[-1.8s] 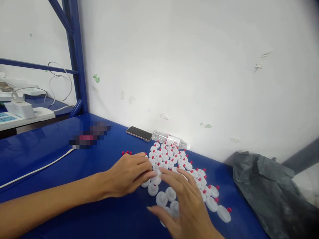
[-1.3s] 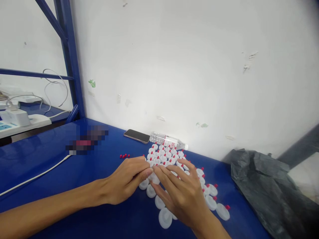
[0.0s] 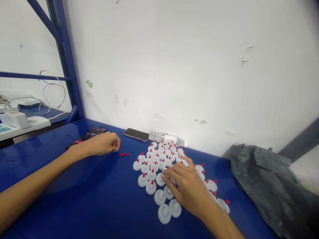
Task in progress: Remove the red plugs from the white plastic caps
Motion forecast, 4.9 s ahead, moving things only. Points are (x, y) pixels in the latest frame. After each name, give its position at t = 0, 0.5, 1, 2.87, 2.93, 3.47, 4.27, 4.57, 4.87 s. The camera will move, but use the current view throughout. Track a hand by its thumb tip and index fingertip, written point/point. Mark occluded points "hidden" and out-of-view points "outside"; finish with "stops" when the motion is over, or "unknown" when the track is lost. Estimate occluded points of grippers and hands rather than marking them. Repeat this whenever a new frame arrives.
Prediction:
white plastic cap: (151, 188) (151, 188) (149, 189) (174, 160) (167, 172) (151, 188) (147, 190) stops
left hand: (117, 150)/(117, 152) (117, 156)/(118, 155) (127, 138)/(130, 139) (118, 124)/(119, 139) (120, 126)/(120, 138) (134, 147)/(136, 148) (130, 154)/(133, 156) stops
right hand: (167, 174)/(163, 178) (167, 175)/(162, 178) (150, 200)/(145, 189) (179, 171)/(171, 168) (176, 172)/(167, 168) (154, 191)/(144, 182) (147, 203)/(144, 192) (149, 202)/(144, 190) (149, 201)/(144, 190)

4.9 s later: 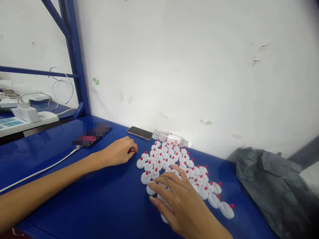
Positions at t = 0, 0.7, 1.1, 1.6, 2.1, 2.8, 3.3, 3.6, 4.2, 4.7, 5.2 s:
white plastic cap: (146, 178) (146, 178) (146, 178) (147, 176) (162, 186) (158, 182) (158, 184) (159, 191) (157, 181) (170, 173) (142, 204)
small red plug: (147, 173) (147, 173) (147, 173) (151, 178) (155, 182) hidden hidden hidden hidden hidden hidden
left hand: (132, 152)/(136, 154) (135, 150)/(135, 153) (142, 148)/(139, 154) (148, 173)/(149, 175) (154, 188)/(160, 183) (151, 180)/(151, 193) (152, 182)/(144, 192) (153, 191)/(148, 197) unknown
right hand: (153, 199)/(148, 188) (153, 198)/(148, 187) (154, 197)/(151, 192) (160, 188)/(157, 184) (157, 188)/(156, 175) (160, 183)/(155, 173) (159, 185)/(155, 173) (153, 192)/(154, 181) (164, 181)/(162, 173) (169, 180)/(164, 177) (147, 200)/(144, 202)

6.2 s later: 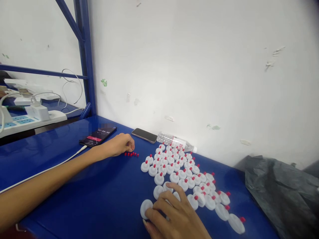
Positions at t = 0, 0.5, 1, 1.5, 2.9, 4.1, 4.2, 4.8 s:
white plastic cap: (147, 209) (146, 208) (146, 195) (148, 189) stops
white plastic cap: (145, 167) (145, 167) (145, 167) (147, 164) (178, 182) (175, 193) stops
small red plug: (147, 162) (147, 162) (147, 162) (147, 159) hidden (138, 155) stops
left hand: (137, 150)/(132, 150) (138, 149)/(131, 150) (137, 145)/(134, 148) (149, 162)/(147, 164) (143, 147)/(141, 149) (132, 158)/(132, 162) (132, 159)/(132, 162) (135, 152)/(136, 158)
right hand: (148, 213)/(149, 217) (150, 212)/(148, 215) (147, 212)/(146, 197) (166, 193)/(158, 187) (179, 183)/(176, 176) (172, 189)/(167, 182) stops

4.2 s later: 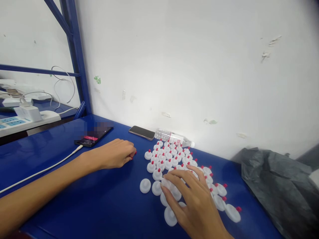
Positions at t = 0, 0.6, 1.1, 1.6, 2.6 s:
white plastic cap: (171, 189) (171, 188) (172, 188) (172, 188) (167, 183)
left hand: (129, 157)/(129, 160) (132, 150)/(133, 156) (132, 153)/(135, 157) (130, 152)/(131, 158) (147, 163)/(156, 159)
right hand: (169, 185)/(164, 178) (169, 185)/(164, 178) (169, 185)/(164, 178) (169, 184)/(164, 178) (185, 171)/(184, 170)

